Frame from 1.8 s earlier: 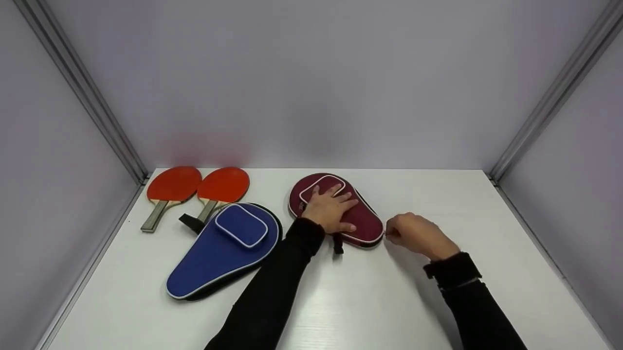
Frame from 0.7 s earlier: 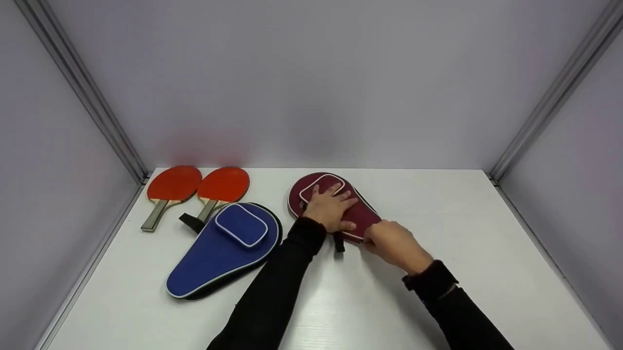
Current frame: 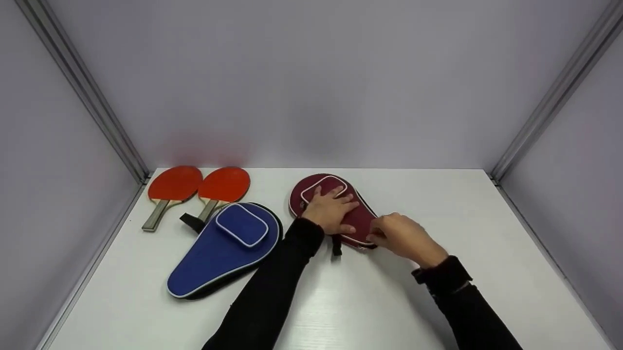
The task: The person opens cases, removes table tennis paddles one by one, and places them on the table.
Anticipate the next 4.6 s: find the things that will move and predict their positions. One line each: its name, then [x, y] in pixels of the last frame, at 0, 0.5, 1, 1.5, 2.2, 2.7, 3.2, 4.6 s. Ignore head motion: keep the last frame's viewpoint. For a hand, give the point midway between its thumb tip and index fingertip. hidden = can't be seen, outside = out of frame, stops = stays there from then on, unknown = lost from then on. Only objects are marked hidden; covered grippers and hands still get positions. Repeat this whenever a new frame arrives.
maroon paddle case: [334, 209] [337, 220] [337, 234] [336, 236] [337, 238] [337, 235] [334, 229] [340, 218]
left hand: [357, 214] [356, 228] [351, 247] [349, 252] [350, 264] [355, 254] [346, 249] [330, 236]
right hand: [372, 238] [380, 219] [384, 223] [380, 225] [378, 228] [375, 233] [375, 234] [395, 221]

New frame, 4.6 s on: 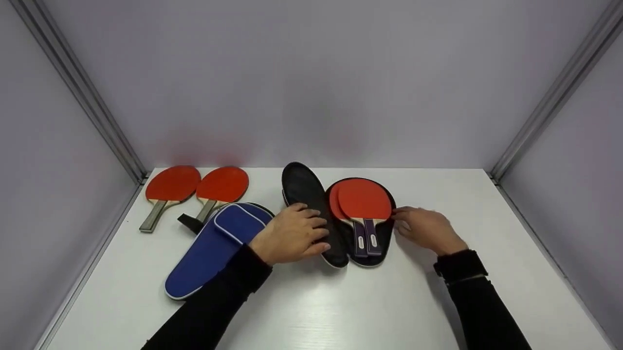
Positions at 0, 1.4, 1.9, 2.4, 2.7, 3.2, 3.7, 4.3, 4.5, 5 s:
red paddle with dark purple handle: [366, 209] [366, 208] [368, 199] [372, 194] [374, 190] [382, 186] [402, 179] [436, 174] [453, 174] [472, 178]
left hand: [329, 237] [329, 250] unknown
right hand: [394, 221] [371, 231] [373, 222] [376, 212] [383, 202] [403, 188] [429, 181] [465, 177] [482, 178] [501, 184]

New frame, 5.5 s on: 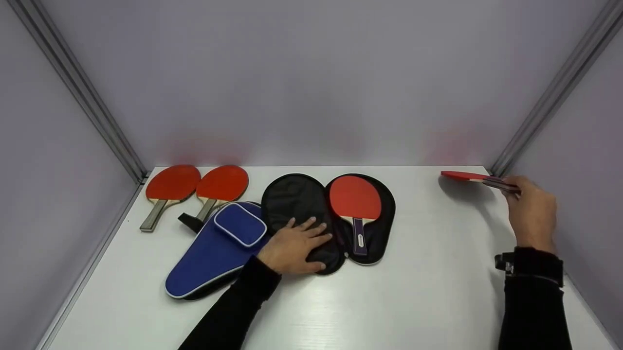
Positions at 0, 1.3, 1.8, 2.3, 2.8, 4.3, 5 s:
right hand: [502, 184] [493, 201] [487, 216] [484, 214] [468, 194] [366, 226] [360, 242]

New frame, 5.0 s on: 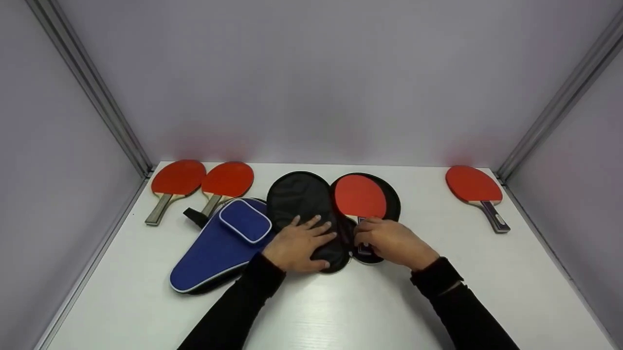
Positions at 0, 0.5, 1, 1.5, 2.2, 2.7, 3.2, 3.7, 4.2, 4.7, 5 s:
red paddle with dark purple handle: [361, 207] [362, 205] [365, 197] [372, 189] [386, 180] [404, 174] [423, 176] [427, 177] [427, 177] [425, 186] [424, 189]
right hand: [363, 241] [363, 237] [368, 220] [382, 204] [413, 183] [432, 177] [448, 178] [445, 183] [439, 190] [428, 212] [427, 216]

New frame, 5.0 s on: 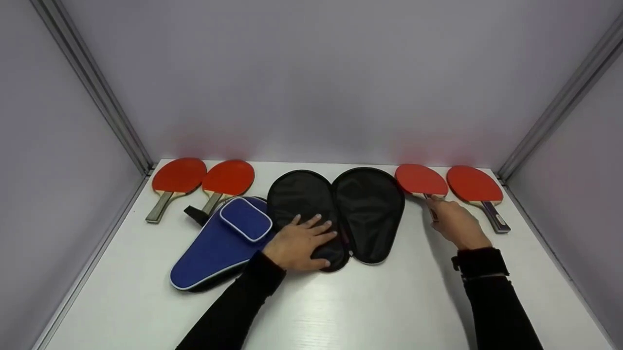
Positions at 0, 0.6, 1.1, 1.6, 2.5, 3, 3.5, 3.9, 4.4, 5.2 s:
maroon paddle case: [337, 216] [337, 216] [337, 216] [337, 216] [337, 218] [337, 218] [339, 219] [336, 223] [335, 230] [339, 236]
right hand: [427, 215] [427, 217] [417, 215] [382, 226] [378, 231] [378, 232] [378, 236] [373, 242] [363, 248] [372, 239]

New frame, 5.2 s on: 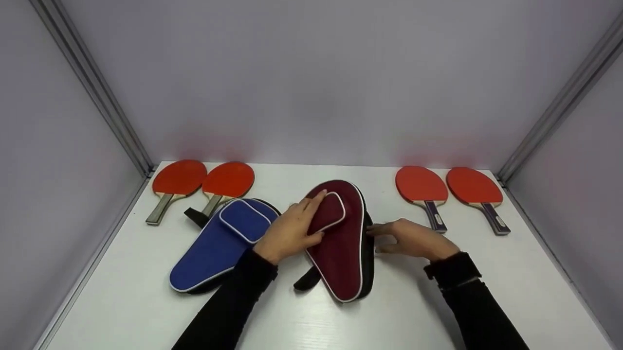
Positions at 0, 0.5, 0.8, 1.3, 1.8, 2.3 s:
maroon paddle case: [339, 238] [338, 245] [336, 250] [331, 250] [330, 241] [331, 237]
left hand: [324, 210] [331, 216] [330, 227] [313, 233] [311, 221] [313, 220]
right hand: [372, 241] [383, 223] [381, 224] [364, 236] [342, 268] [339, 266]

